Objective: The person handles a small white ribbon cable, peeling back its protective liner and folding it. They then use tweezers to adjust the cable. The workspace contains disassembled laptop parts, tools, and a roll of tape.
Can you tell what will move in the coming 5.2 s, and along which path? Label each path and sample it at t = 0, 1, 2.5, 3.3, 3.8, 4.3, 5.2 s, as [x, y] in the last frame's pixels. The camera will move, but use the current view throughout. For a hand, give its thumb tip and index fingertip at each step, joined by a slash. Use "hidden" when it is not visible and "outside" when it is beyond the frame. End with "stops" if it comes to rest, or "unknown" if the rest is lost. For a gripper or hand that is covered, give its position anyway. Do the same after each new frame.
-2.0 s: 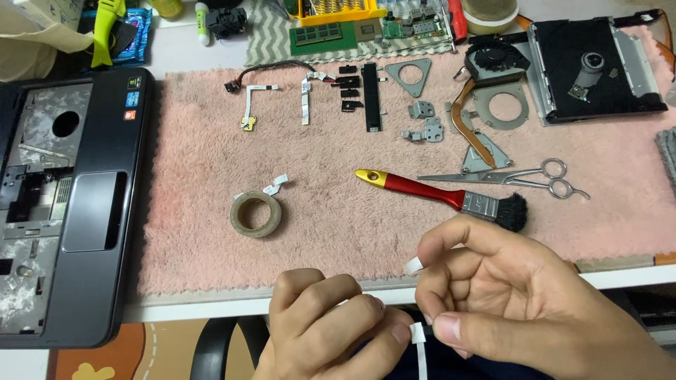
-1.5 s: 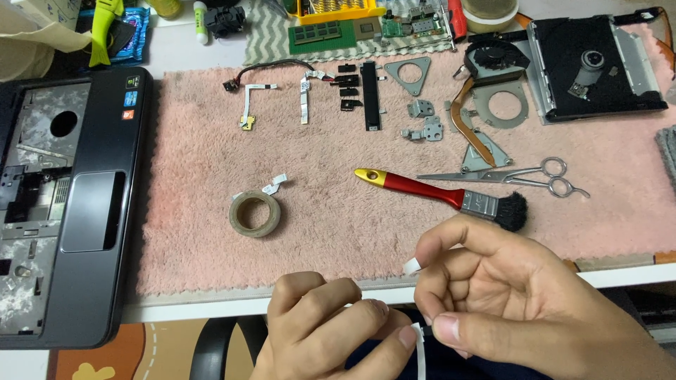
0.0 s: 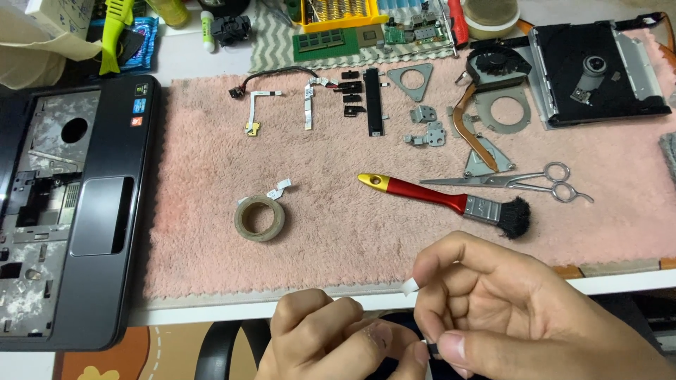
white flat ribbon cable: [428, 348] [425, 347] [403, 276] [394, 277] [381, 258] [415, 266] [369, 288]
small white piece of tape: [410, 286] [413, 284] [438, 237] [437, 231] [498, 239] [447, 211] [463, 223]
left hand: [415, 328]/[383, 344] [430, 336]/[385, 336] [411, 295]/[373, 280] [414, 287]/[375, 278] [395, 268]/[368, 267] [416, 274]/[411, 282] [413, 281]/[405, 279]
right hand: [440, 341]/[404, 293] [439, 339]/[411, 290] [434, 281]/[438, 243] [431, 289]/[441, 234] [464, 280]/[496, 244] [429, 271]/[450, 210] [433, 281]/[466, 232]

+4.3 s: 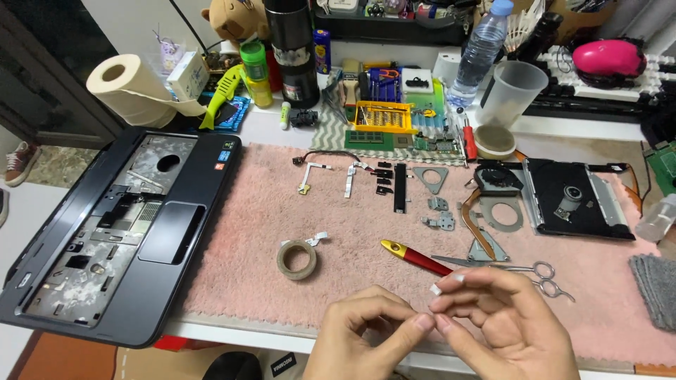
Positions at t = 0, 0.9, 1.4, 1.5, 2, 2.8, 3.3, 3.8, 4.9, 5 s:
white flat ribbon cable: [431, 317] [392, 328] [392, 304] [387, 296] [394, 307] [397, 309] [394, 317] [391, 323] [396, 328] [398, 328]
small white piece of tape: [458, 278] [471, 286] [474, 279] [484, 280] [460, 285] [469, 296] [472, 311] [472, 322] [461, 282] [459, 279]
left hand: [432, 321]/[428, 327] [429, 326]/[422, 325] [421, 313]/[421, 307] [405, 302]/[409, 298] [410, 308]/[424, 308] [415, 315]/[424, 312] [421, 326]/[421, 313] [425, 329]/[423, 320] [429, 330]/[421, 326] [433, 334]/[425, 330]
right hand: [441, 325]/[461, 277] [444, 330]/[473, 293] [444, 325]/[476, 287] [454, 319]/[487, 284] [454, 313]/[462, 288] [455, 318]/[472, 296] [452, 328]/[475, 310] [450, 333]/[473, 318] [444, 331]/[467, 283] [445, 331]/[464, 277]

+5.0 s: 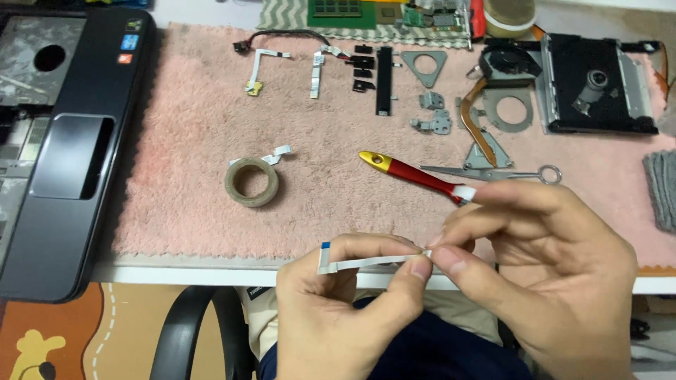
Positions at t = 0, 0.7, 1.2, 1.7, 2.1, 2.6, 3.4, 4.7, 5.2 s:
white flat ribbon cable: [380, 260] [388, 237] [391, 234] [395, 221] [388, 225] [391, 227] [389, 221] [374, 212] [362, 221]
small white piece of tape: [464, 192] [458, 191] [462, 200] [468, 205] [468, 202] [470, 206] [453, 208] [444, 200] [435, 196]
left hand: [426, 265]/[416, 261] [417, 256]/[420, 261] [432, 273]/[415, 249] [422, 267]/[395, 233] [424, 268]/[398, 237] [425, 270]/[399, 242] [418, 260]/[405, 218] [407, 238]/[408, 236] [397, 241]/[402, 234]
right hand: [440, 258]/[470, 190] [440, 253]/[461, 192] [442, 251]/[467, 198] [451, 255]/[474, 203] [441, 252]/[479, 196] [451, 259]/[484, 204] [430, 267]/[459, 206] [424, 243]/[447, 204] [417, 257]/[439, 197]

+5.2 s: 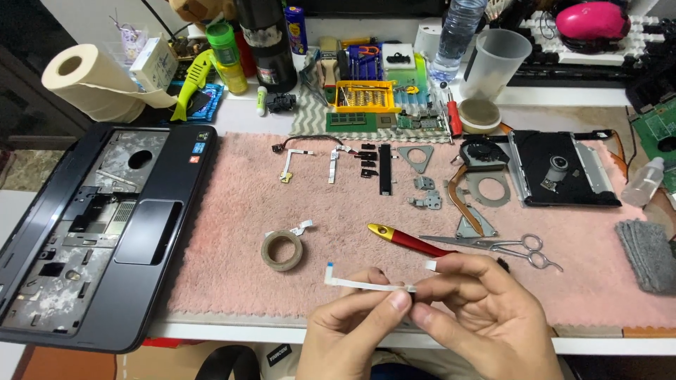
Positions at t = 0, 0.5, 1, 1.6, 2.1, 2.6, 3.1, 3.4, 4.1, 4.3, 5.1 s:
white flat ribbon cable: [374, 286] [375, 289] [420, 276] [424, 284] [439, 283] [443, 283] [448, 288] [453, 290] [455, 292] [449, 293] [449, 287]
small white piece of tape: [431, 265] [434, 283] [436, 311] [473, 267] [472, 237] [478, 233] [490, 240] [499, 246] [508, 257] [502, 255] [493, 249]
left hand: [402, 302]/[406, 296] [413, 315]/[410, 296] [418, 323]/[414, 305] [417, 314]/[410, 302] [424, 328]/[419, 311] [413, 321]/[420, 311] [420, 327]/[418, 312] [421, 324]/[419, 313] [419, 314]/[417, 305] [416, 313]/[410, 309] [424, 322]/[416, 309]
right hand: [420, 317]/[434, 266] [432, 297]/[470, 264] [423, 309]/[445, 302] [436, 307]/[474, 271] [434, 306]/[470, 243] [439, 306]/[473, 241] [443, 313]/[487, 245] [445, 316]/[496, 251] [447, 315]/[505, 257] [442, 315]/[497, 256] [447, 307]/[487, 248]

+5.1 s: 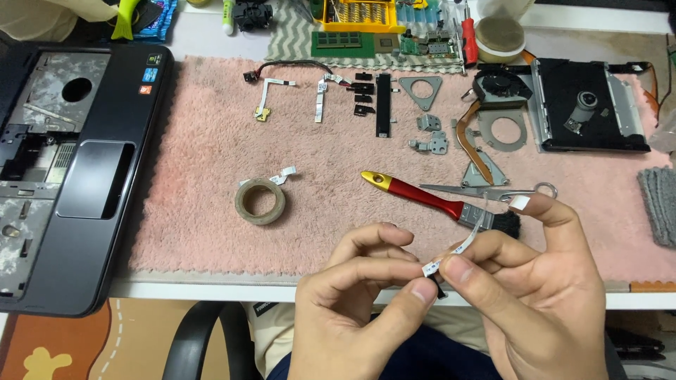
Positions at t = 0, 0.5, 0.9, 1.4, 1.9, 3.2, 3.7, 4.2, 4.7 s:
white flat ribbon cable: [462, 247] [467, 249] [474, 252] [459, 266] [456, 288] [430, 280] [447, 270] [455, 251] [464, 287]
small white piece of tape: [519, 202] [533, 212] [538, 222] [516, 218] [533, 235] [514, 263] [509, 221] [516, 193] [543, 243]
left hand: [430, 289]/[422, 274] [427, 278]/[416, 263] [424, 271]/[416, 265] [413, 271]/[414, 271] [396, 288]/[410, 288] [403, 278]/[397, 284] [392, 291]/[388, 290] [410, 282]/[403, 273] [401, 285]/[409, 292]
right hand: [456, 269]/[510, 200] [453, 271]/[527, 209] [449, 272]/[532, 219] [442, 277]/[516, 219] [430, 286]/[532, 234] [419, 288]/[525, 243] [420, 282]/[520, 225] [438, 272]/[516, 198] [429, 296]/[552, 251]

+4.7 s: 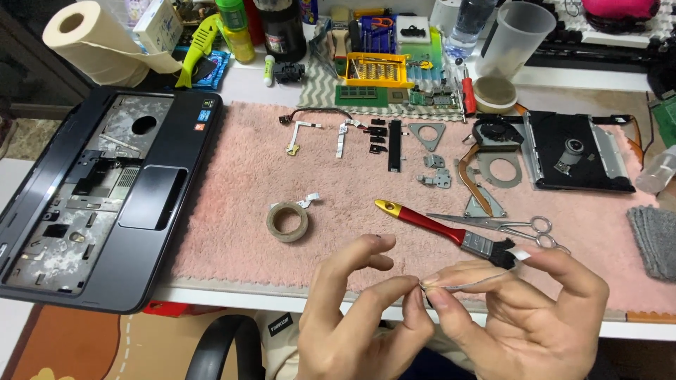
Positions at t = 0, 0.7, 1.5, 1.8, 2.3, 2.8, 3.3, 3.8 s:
white flat ribbon cable: [458, 287] [457, 263] [456, 268] [458, 279] [460, 289] [458, 292] [455, 291] [459, 272]
small white piece of tape: [521, 254] [503, 211] [504, 210] [485, 200] [472, 207] [470, 214] [468, 215] [475, 198]
left hand: [407, 282]/[414, 287] [385, 269]/[392, 276] [422, 288]/[425, 278] [412, 291]/[432, 305] [436, 329]/[440, 322] [436, 338]/[436, 321] [434, 337]/[437, 321] [429, 327]/[434, 304]
right hand: [432, 301]/[528, 261] [450, 278]/[503, 219] [444, 288]/[505, 216] [445, 304]/[482, 207] [452, 319]/[474, 212] [452, 328]/[475, 217] [449, 329]/[474, 217] [450, 298]/[473, 201]

